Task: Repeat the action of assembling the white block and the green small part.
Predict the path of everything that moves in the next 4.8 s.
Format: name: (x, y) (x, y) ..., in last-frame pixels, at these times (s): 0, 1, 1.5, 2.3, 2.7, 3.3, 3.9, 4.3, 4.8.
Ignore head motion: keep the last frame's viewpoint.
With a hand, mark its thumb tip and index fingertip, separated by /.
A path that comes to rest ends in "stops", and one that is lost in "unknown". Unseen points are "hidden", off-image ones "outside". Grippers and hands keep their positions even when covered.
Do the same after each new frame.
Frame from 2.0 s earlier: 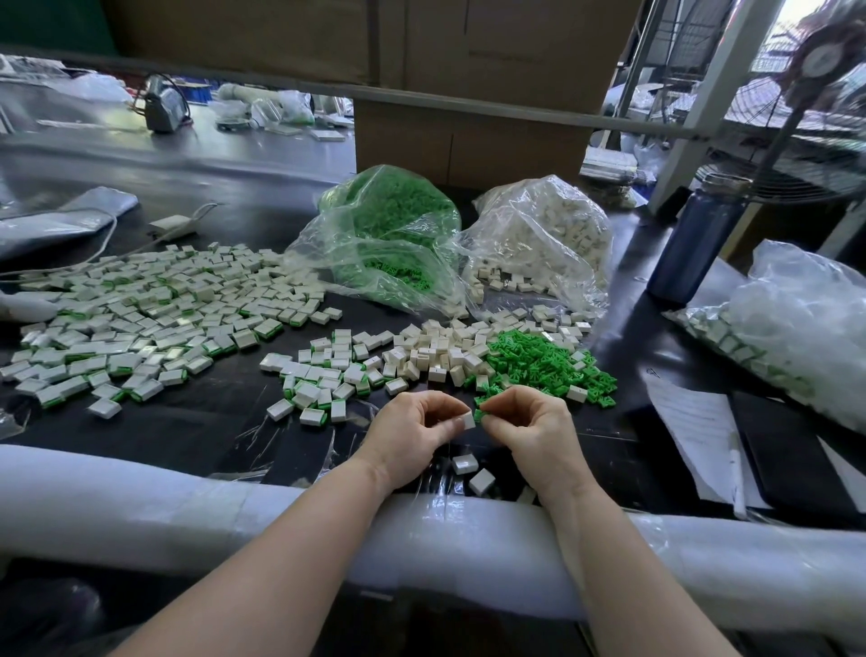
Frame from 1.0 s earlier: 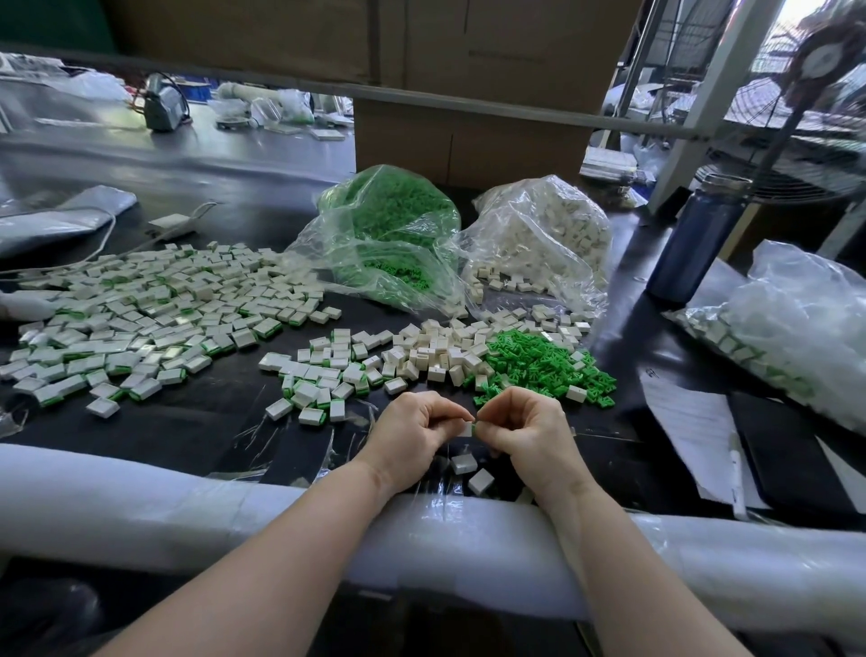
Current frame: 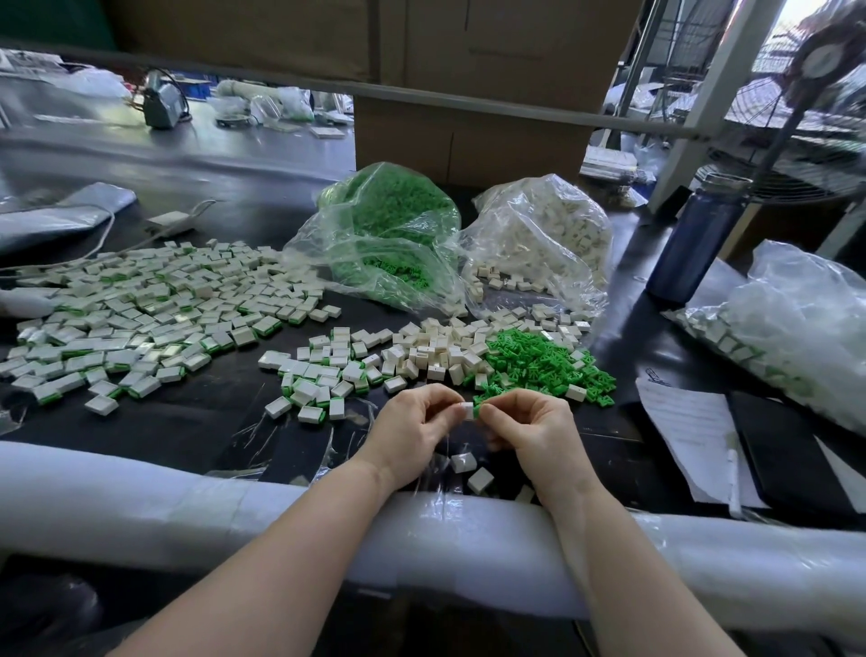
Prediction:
left hand: (467, 405)/(471, 406) (478, 418)/(485, 412) (467, 415)/(477, 412) (473, 431)/(485, 426) (473, 431)/(485, 425) (473, 430)/(485, 427) (474, 416)/(472, 413) (424, 389)/(433, 375) (413, 394)/(392, 365)
right hand: (476, 409)/(476, 413) (470, 408)/(476, 417) (472, 400)/(469, 403) (464, 413)/(452, 424) (464, 412)/(453, 429) (463, 409)/(454, 429) (470, 411)/(471, 414) (529, 392)/(528, 387) (565, 415)/(585, 371)

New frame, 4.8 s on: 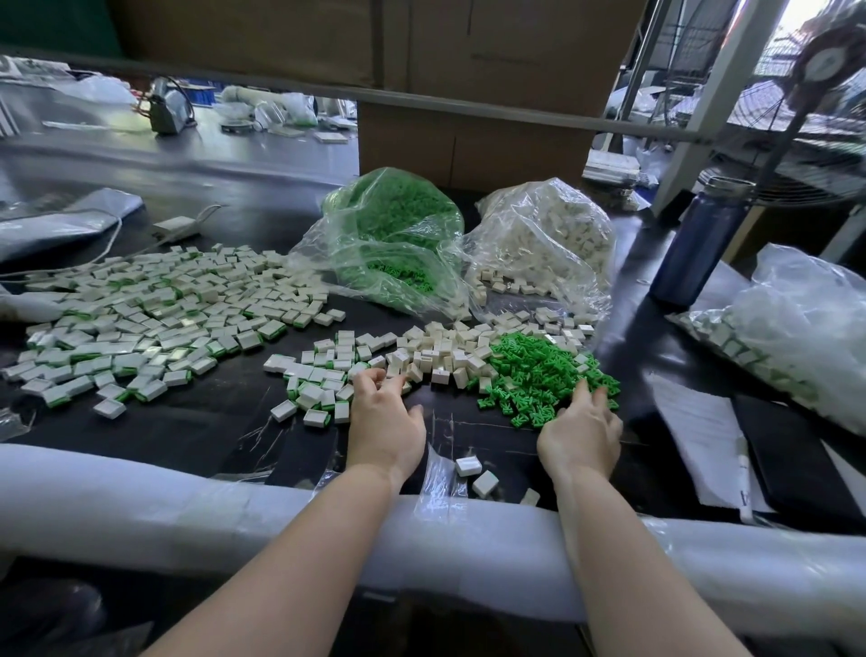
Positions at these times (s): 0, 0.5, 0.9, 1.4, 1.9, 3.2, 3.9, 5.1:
white plastic block: (568, 407) (563, 412) (478, 408) (457, 411) (464, 404) (472, 418) (468, 427) (465, 412)
small green part: hidden hidden hidden hidden (487, 404) (479, 415) (476, 424) (475, 415)
left hand: (417, 398)/(397, 369) (422, 399)/(397, 371) (465, 408)/(468, 374) (453, 409)/(457, 401) (466, 410)/(458, 408) (471, 417)/(476, 410) (464, 419)/(478, 419) (471, 415)/(473, 410)
right hand: (569, 419)/(589, 374) (570, 413)/(566, 398) (478, 410)/(485, 394) (493, 408)/(469, 384) (487, 405)/(478, 401) (479, 417)/(481, 414) (474, 430)/(479, 422) (477, 410)/(477, 419)

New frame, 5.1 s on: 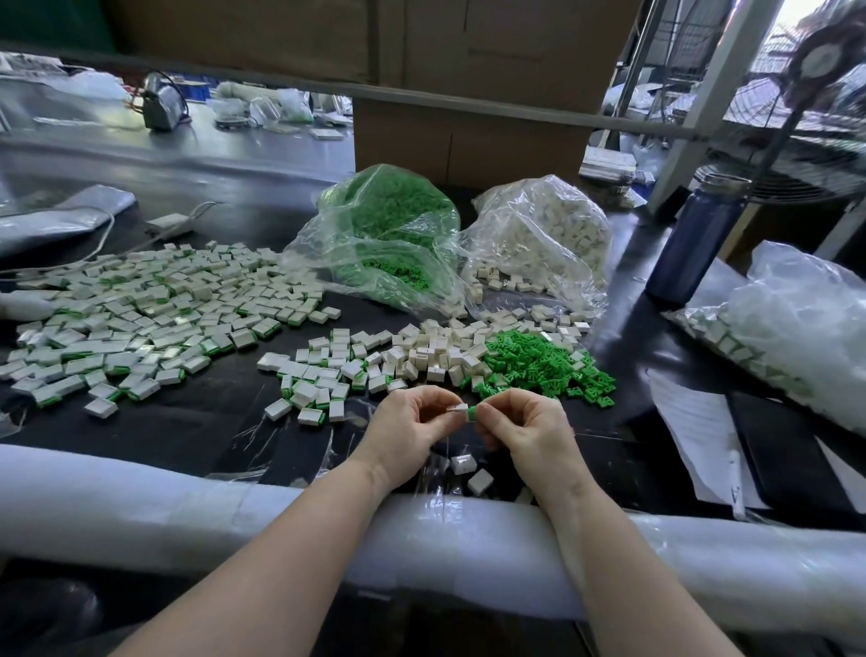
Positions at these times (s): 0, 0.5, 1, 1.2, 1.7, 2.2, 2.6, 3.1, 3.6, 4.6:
left hand: (467, 413)/(469, 408) (468, 422)/(475, 426) (476, 417)/(483, 413) (465, 421)/(476, 422) (474, 420)/(484, 413) (470, 431)/(486, 424) (472, 432)/(487, 425) (472, 432)/(484, 426) (475, 432)/(486, 427) (471, 417)/(474, 414)
right hand: (472, 408)/(472, 417) (470, 420)/(473, 429) (467, 412)/(474, 419) (464, 415)/(469, 423) (460, 404)/(450, 427) (461, 417)/(452, 429) (463, 416)/(453, 427) (463, 414)/(453, 428) (464, 415)/(454, 430) (472, 410)/(473, 412)

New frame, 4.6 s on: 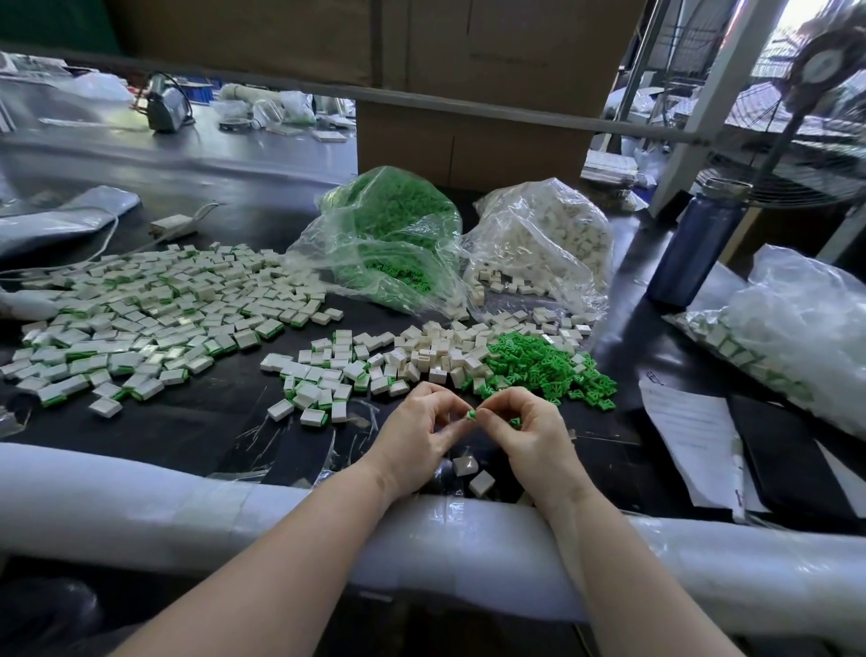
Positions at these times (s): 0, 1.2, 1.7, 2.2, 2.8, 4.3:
white plastic block: (465, 417) hidden (370, 391) stops
small green part: hidden hidden hidden hidden (515, 398) (475, 417)
left hand: (473, 419)/(476, 416) (417, 399)/(392, 371) (454, 399)/(444, 360) (460, 400)/(442, 351) (455, 410)/(454, 389) (464, 420)/(471, 412)
right hand: (474, 412)/(474, 414) (554, 408)/(558, 405) (536, 400)/(538, 394) (523, 399)/(526, 395) (509, 400)/(504, 383) (474, 415)/(475, 415)

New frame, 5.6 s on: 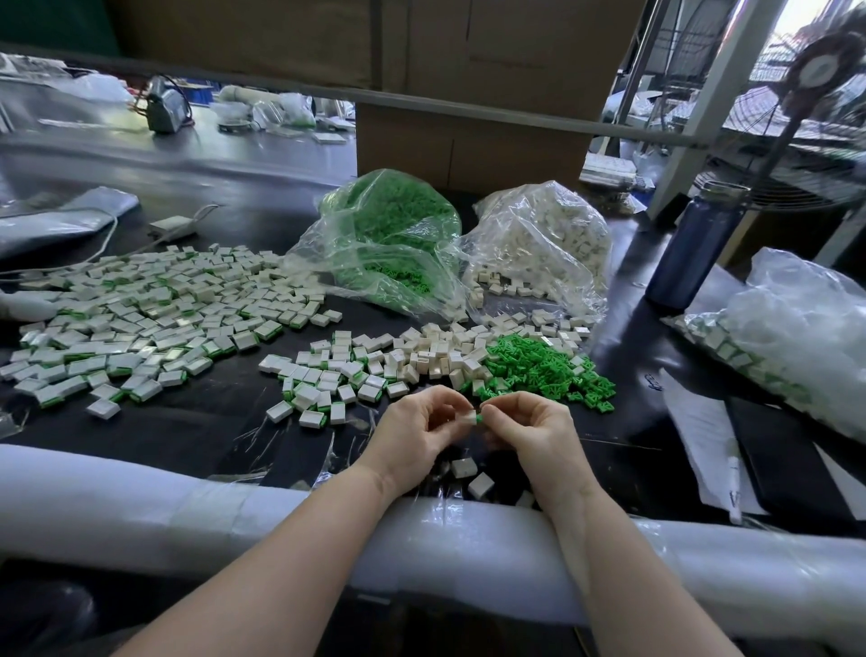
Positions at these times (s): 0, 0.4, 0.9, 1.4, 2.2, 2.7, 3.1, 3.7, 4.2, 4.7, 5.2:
left hand: (471, 420)/(473, 411) (465, 412)/(472, 420) (464, 417)/(471, 425) (466, 423)/(472, 431) (472, 416)/(485, 416) (460, 419)/(472, 418) (478, 426)/(486, 419) (474, 435)/(484, 426) (472, 433)/(486, 426) (479, 424)/(488, 422) (474, 415)/(478, 412)
right hand: (478, 413)/(479, 415) (472, 416)/(472, 425) (471, 423)/(473, 431) (471, 425)/(473, 434) (466, 417)/(475, 421) (469, 416)/(469, 420) (464, 406)/(448, 426) (464, 411)/(456, 437) (464, 408)/(452, 433) (469, 402)/(453, 425) (475, 407)/(476, 415)

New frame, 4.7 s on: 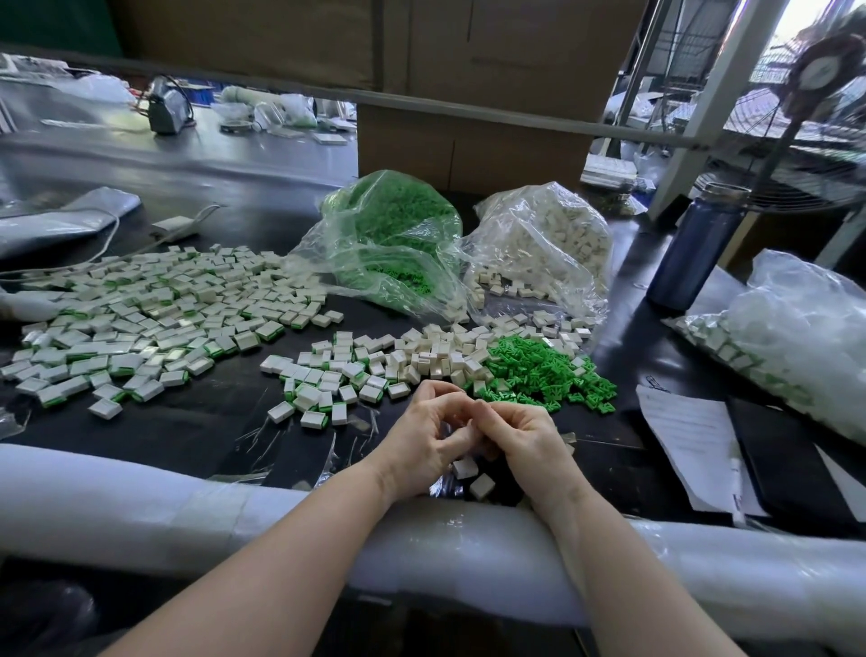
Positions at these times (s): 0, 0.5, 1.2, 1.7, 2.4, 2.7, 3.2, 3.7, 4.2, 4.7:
white plastic block: hidden (467, 418) (375, 372) (374, 375) stops
white plastic block: hidden hidden hidden (448, 394) (451, 401) (452, 405) (455, 410) (458, 413) (459, 416) (463, 427)
left hand: (481, 425)/(489, 423) (476, 416)/(479, 413) (409, 393)/(381, 354) (451, 397)/(441, 372) (467, 404)/(479, 383) (458, 414)/(466, 397) (459, 412)/(461, 404) (462, 415)/(462, 407) (462, 413)/(468, 407) (461, 419)/(472, 419)
right hand: (470, 403)/(455, 426) (476, 408)/(477, 416) (527, 390)/(526, 404) (525, 392)/(525, 404) (516, 409)/(525, 405) (505, 407)/(520, 404) (511, 403)/(511, 400) (498, 404)/(502, 407) (472, 413)/(476, 427) (468, 424)/(472, 438)

